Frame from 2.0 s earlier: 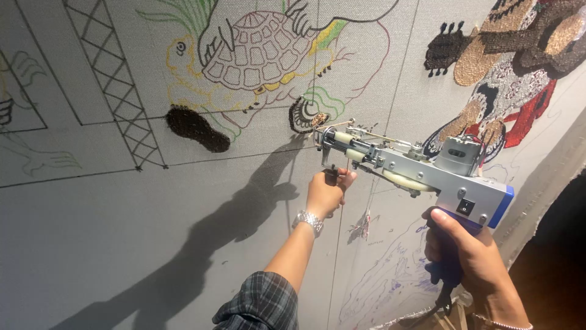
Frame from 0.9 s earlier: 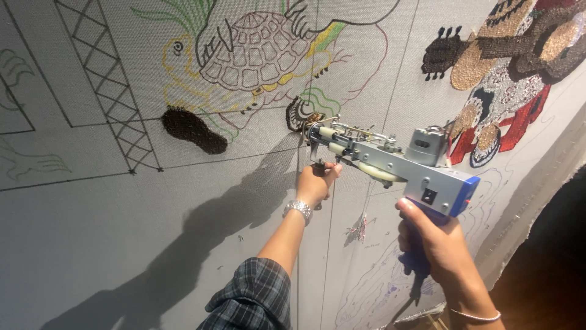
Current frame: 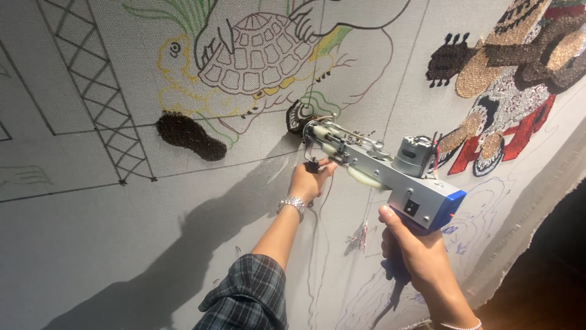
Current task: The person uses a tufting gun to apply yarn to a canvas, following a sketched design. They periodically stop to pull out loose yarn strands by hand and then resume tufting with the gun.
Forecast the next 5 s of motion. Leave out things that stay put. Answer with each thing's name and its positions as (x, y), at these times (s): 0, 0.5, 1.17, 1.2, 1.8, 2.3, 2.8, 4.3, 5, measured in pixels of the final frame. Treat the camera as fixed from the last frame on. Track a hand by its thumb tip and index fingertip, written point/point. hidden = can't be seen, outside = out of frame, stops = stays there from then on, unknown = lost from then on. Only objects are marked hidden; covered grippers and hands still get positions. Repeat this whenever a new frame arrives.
silver and blue tufting gun: (392, 181) (413, 184) (432, 184) (431, 185) (425, 181) (428, 186) (425, 184) (395, 181) (434, 187)
left hand: (336, 166)/(330, 164) (350, 175)/(344, 170) (355, 181)/(353, 185) (355, 182)/(352, 186) (353, 183)/(350, 185) (357, 184)/(353, 186) (355, 182)/(351, 185) (336, 168)/(332, 166) (358, 180)/(356, 182)
right hand: (385, 211)/(386, 221) (417, 219)/(406, 221) (446, 222)/(429, 223) (445, 223)/(425, 225) (437, 218)/(419, 224) (441, 221)/(425, 227) (439, 220)/(430, 220) (394, 210)/(386, 222) (450, 225)/(428, 230)

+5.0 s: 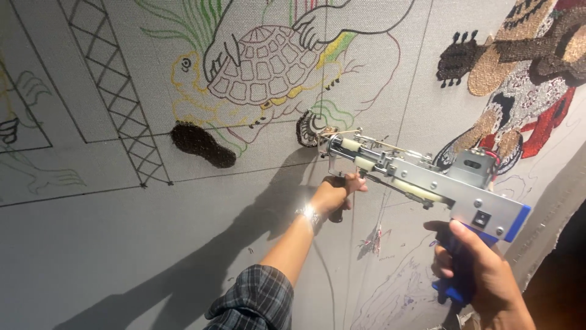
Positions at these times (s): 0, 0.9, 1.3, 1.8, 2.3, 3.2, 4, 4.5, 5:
silver and blue tufting gun: (440, 186) (431, 190) (426, 188) (412, 183) (389, 186) (390, 188) (403, 190) (437, 193) (444, 190)
left hand: (363, 180)/(362, 183) (358, 186)/(354, 188) (356, 184)/(352, 188) (345, 176)/(343, 179) (332, 175)/(326, 177) (328, 172)/(325, 177) (322, 182)/(328, 173) (364, 182)/(361, 184) (354, 181)/(359, 175)
right hand: (455, 225)/(434, 230) (447, 228)/(434, 230) (442, 224)/(426, 228) (422, 218)/(408, 223) (391, 221)/(385, 225) (390, 220)/(381, 227) (409, 225)/(396, 230) (453, 233)/(426, 236) (463, 231)/(433, 234)

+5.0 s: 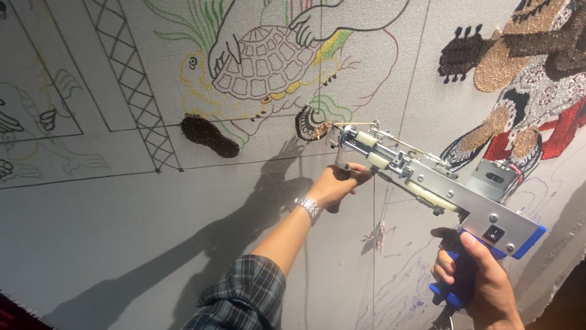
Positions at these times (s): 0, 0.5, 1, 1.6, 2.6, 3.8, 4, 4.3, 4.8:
silver and blue tufting gun: (451, 192) (439, 205) (432, 203) (431, 203) (428, 207) (430, 208) (432, 210) (430, 211) (427, 212)
left hand: (359, 180)/(366, 174) (324, 135)/(314, 138) (312, 138)/(311, 142) (319, 136)/(312, 139) (307, 134)/(307, 138) (316, 141)/(312, 144) (322, 136)/(315, 138) (316, 132)/(313, 136) (326, 153)/(320, 156)
right hand: (467, 236)/(436, 237) (455, 244)/(446, 243) (449, 243)/(443, 239) (448, 243)/(437, 242) (446, 247)/(428, 247) stops

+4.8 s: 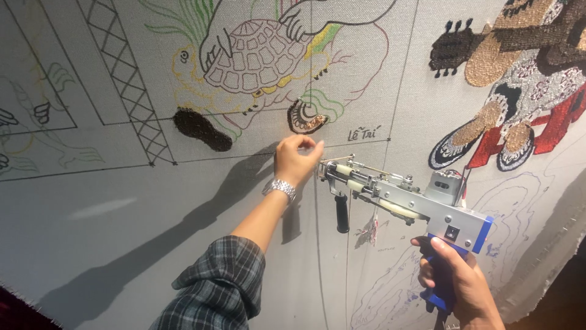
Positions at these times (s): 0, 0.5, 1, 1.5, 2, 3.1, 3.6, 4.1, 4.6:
silver and blue tufting gun: (419, 204) (427, 205) (426, 205) (429, 201) (436, 184) (429, 182) (422, 177) (420, 174) (394, 173)
left hand: (321, 147)/(316, 149) (309, 124)/(305, 126) (307, 125)/(304, 128) (308, 145)/(303, 146) (347, 202)/(348, 189) (348, 184)/(352, 189) (349, 183)/(344, 189) (348, 179)/(343, 185) (338, 166)/(333, 175)
right hand: (436, 240)/(422, 241) (445, 244)/(431, 242) (445, 244)/(426, 247) (448, 238)/(429, 242) (458, 221)/(433, 226) (442, 220)/(422, 223) (433, 212)/(414, 216) (428, 208)/(410, 212) (389, 207)/(382, 210)

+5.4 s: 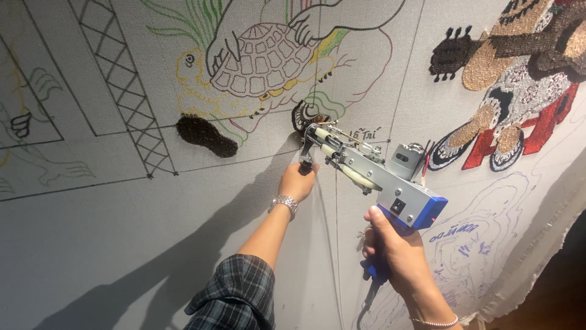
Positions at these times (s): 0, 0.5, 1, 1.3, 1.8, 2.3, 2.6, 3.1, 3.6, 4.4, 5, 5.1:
silver and blue tufting gun: (380, 178) (383, 179) (407, 182) (433, 184) (435, 183) (424, 184) (423, 183) (402, 175) (394, 174) (402, 176) (440, 185) (442, 186)
left hand: (319, 167)/(313, 176) (321, 165)/(315, 179) (342, 174)/(338, 168) (360, 180)/(360, 177) (362, 179)/(362, 180) (357, 182)/(351, 185) (356, 182)/(352, 183) (343, 167)/(339, 171) (339, 165)/(335, 170) (341, 163)/(338, 168) (370, 178)/(364, 188) (372, 177)/(367, 185)
right hand: (376, 211)/(369, 219) (379, 211)/(372, 220) (409, 220)/(395, 223) (449, 224)/(424, 225) (452, 222)/(427, 225) (438, 221)/(414, 225) (437, 219)/(415, 224) (403, 208)/(391, 212) (394, 206)/(388, 216) (403, 209)/(396, 217) (458, 226)/(426, 226) (460, 224)/(429, 224)

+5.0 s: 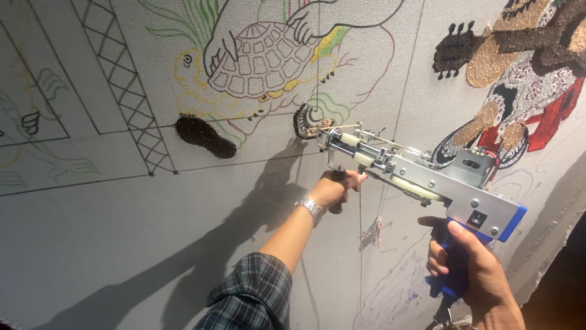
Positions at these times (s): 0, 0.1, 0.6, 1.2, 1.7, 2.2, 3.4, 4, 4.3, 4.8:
silver and blue tufting gun: (436, 184) (438, 184) (425, 184) (439, 188) (436, 188) (436, 188) (429, 190) (423, 187) (421, 182) (416, 176)
left hand: (366, 178)/(361, 187) (368, 176)/(364, 184) (353, 182)/(348, 187) (308, 135)/(302, 136) (308, 143)/(304, 145) (304, 135)/(301, 133) (303, 129)/(300, 132) (349, 193)/(332, 180) (352, 182)/(351, 186) (344, 177)/(343, 184)
right hand: (453, 225)/(422, 225) (456, 223)/(425, 223) (440, 224)/(412, 225) (454, 228)/(426, 228) (453, 228)/(423, 228) (454, 228)/(425, 230) (445, 231)/(416, 231) (441, 225)/(412, 227) (439, 218)/(410, 220) (435, 212)/(406, 215)

